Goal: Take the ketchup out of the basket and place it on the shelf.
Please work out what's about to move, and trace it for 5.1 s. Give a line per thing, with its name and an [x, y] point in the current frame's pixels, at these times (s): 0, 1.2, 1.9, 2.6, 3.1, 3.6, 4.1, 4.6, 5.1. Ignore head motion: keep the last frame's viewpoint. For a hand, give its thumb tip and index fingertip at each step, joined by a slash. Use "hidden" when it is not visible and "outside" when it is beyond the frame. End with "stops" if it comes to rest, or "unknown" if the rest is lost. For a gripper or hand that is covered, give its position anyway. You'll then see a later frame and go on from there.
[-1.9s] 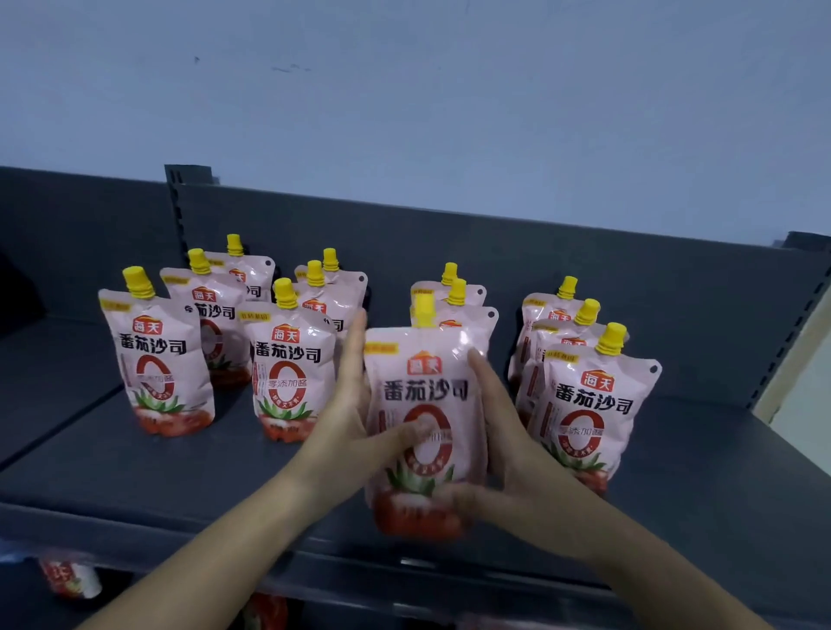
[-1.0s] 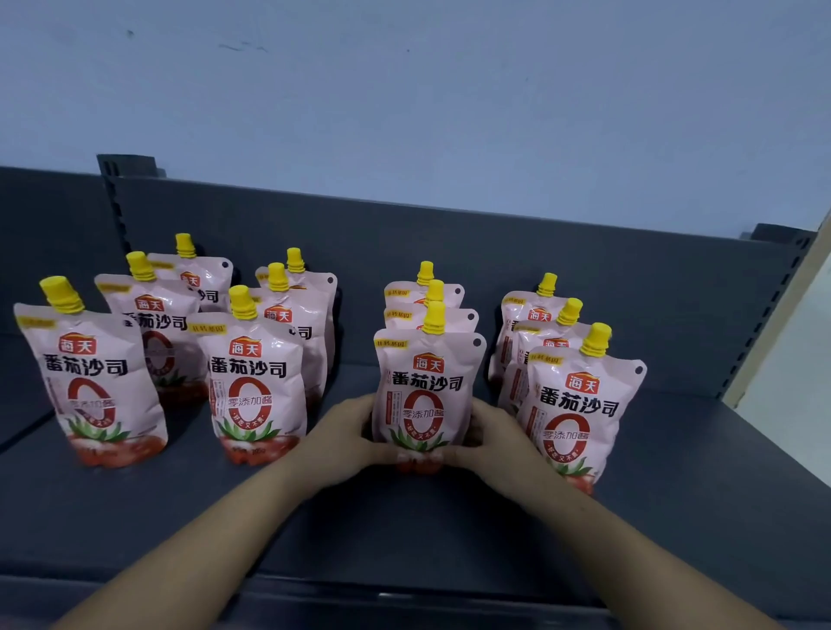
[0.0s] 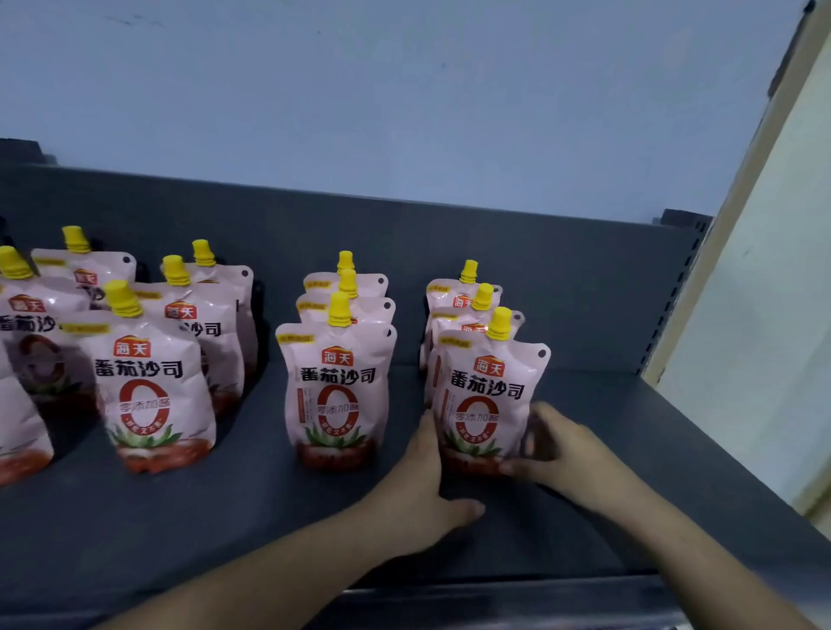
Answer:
left hand: [492, 501]/[440, 395] outside/[260, 569] unknown
right hand: [497, 473]/[509, 433] [484, 466]/[502, 431] outside outside outside outside outside outside outside

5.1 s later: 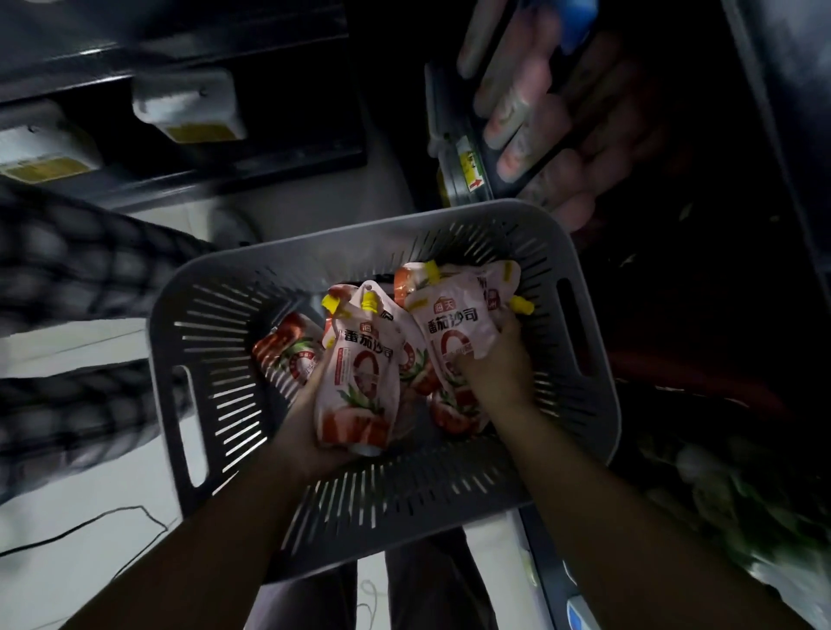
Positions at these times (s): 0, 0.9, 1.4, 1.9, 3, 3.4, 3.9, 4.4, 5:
pink ketchup pouch with yellow cap: [454, 335] [473, 348] [732, 242] hidden hidden hidden hidden hidden hidden
left hand: [364, 381]/[372, 352] [345, 440]/[384, 393] unknown
right hand: [447, 354]/[493, 308] [471, 370]/[448, 349] unknown

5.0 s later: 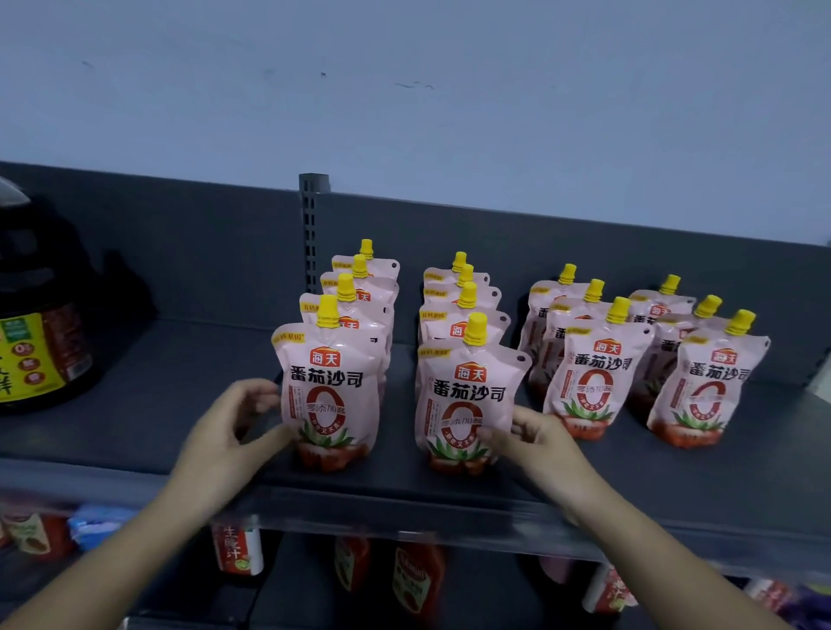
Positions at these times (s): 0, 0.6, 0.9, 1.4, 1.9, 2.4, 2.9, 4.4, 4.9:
pink ketchup pouch with yellow cap: [465, 407] [491, 397] [495, 393] [482, 404] [498, 387] [503, 385] [480, 385] [473, 413] [473, 413]
left hand: [309, 433]/[291, 390] [522, 514]/[519, 425] [527, 498]/[514, 407] [467, 502]/[494, 412] [463, 396]/[475, 425] [487, 433]/[464, 386] [469, 423]/[468, 387] [429, 496]/[406, 433] outside
right hand: [477, 429]/[468, 413] [522, 426]/[529, 345] [501, 494]/[502, 390] [519, 500]/[482, 408] [497, 504]/[505, 398] [513, 490]/[515, 395] [488, 445]/[484, 394] [504, 461]/[544, 457] outside/[202, 626]

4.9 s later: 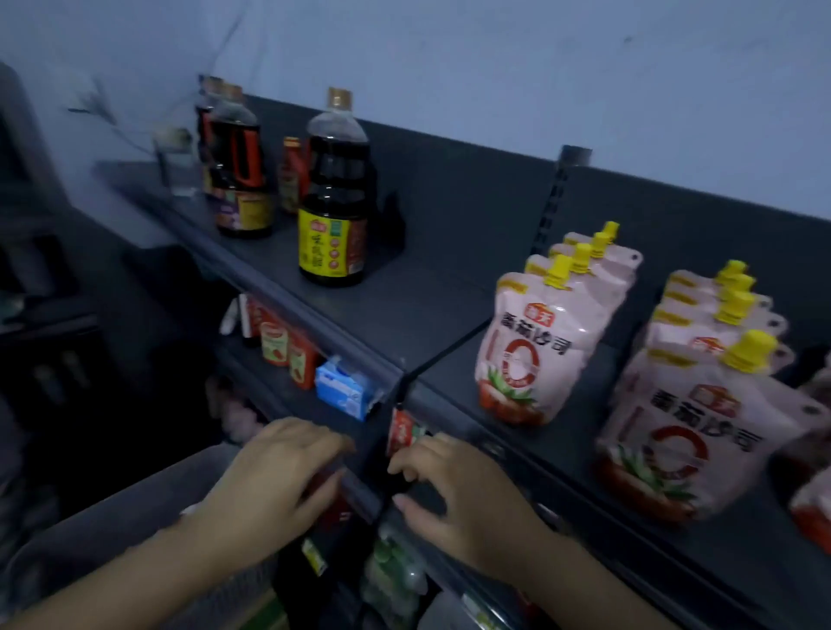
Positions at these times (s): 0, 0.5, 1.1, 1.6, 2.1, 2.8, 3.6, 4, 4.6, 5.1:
pink ketchup pouch with yellow cap: hidden [173, 569] [173, 569] [173, 569] [167, 566] [156, 570] [76, 467] [47, 379] [230, 357] [801, 619]
pink ketchup pouch with yellow cap: hidden [230, 552] [230, 552] [230, 552] [238, 558] [217, 562] [186, 428] [167, 373] [329, 375] outside
left hand: [344, 482]/[353, 468] outside [62, 537]/[56, 529] [154, 568]/[140, 567] [191, 563]/[193, 564] [174, 561]/[178, 573] [85, 463]/[101, 476] [27, 395]/[82, 392] [205, 392]/[263, 374] outside
right hand: [394, 493]/[383, 466] [124, 470]/[115, 438] [175, 462]/[175, 453] [216, 520]/[221, 520] [230, 553]/[249, 554] [208, 567]/[212, 568] [182, 423]/[185, 436] [180, 359]/[165, 364] [322, 374]/[336, 366] outside

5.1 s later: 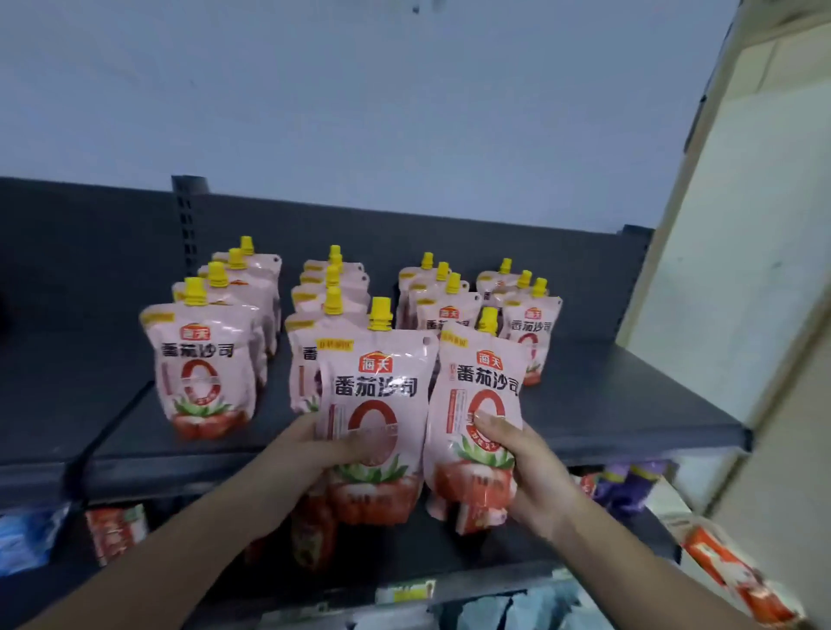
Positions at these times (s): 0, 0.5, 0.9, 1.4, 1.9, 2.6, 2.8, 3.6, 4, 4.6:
pink ketchup pouch with yellow cap: [373, 423] [464, 364] stops
pink ketchup pouch with yellow cap: [476, 418] [570, 359] [546, 374] [539, 373] [532, 375] [536, 367] [563, 351] [629, 352] [608, 344] [601, 331]
left hand: [396, 446]/[395, 437] [478, 381]/[462, 356] [479, 383]/[466, 363] [479, 389]/[455, 365] [480, 404]/[423, 366] [578, 411]/[578, 372] [624, 398]/[592, 321] [681, 327]/[682, 323] [647, 334]/[640, 354] [660, 355]/[641, 299]
right hand: [472, 438]/[445, 410] [578, 371]/[553, 353] [553, 386]/[532, 365] [577, 384]/[538, 368] [567, 382]/[534, 363] [567, 377]/[551, 356] [597, 351]/[569, 345] [650, 339]/[646, 337] [657, 332]/[644, 351] [642, 364]/[645, 298]

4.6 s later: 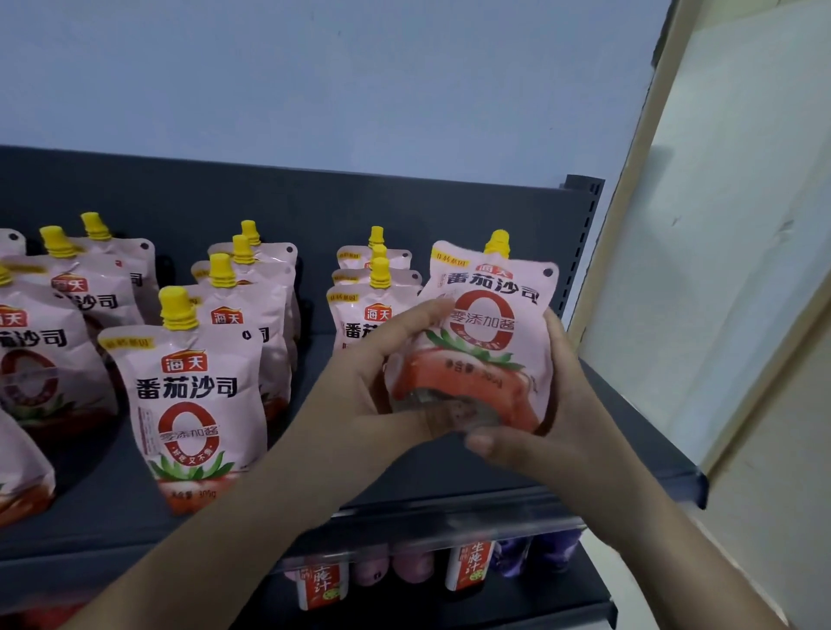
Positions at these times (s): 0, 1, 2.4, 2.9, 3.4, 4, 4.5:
pink ketchup pouch with yellow cap: [478, 338] [448, 356] [397, 405] [393, 391] [393, 391] hidden hidden
left hand: [476, 422]/[465, 303] [436, 359]/[434, 341] [381, 459]/[368, 410] [303, 542]/[295, 470] unknown
right hand: [450, 436]/[492, 296] [501, 415]/[489, 367] [390, 454]/[388, 408] [416, 464]/[433, 450] outside unknown

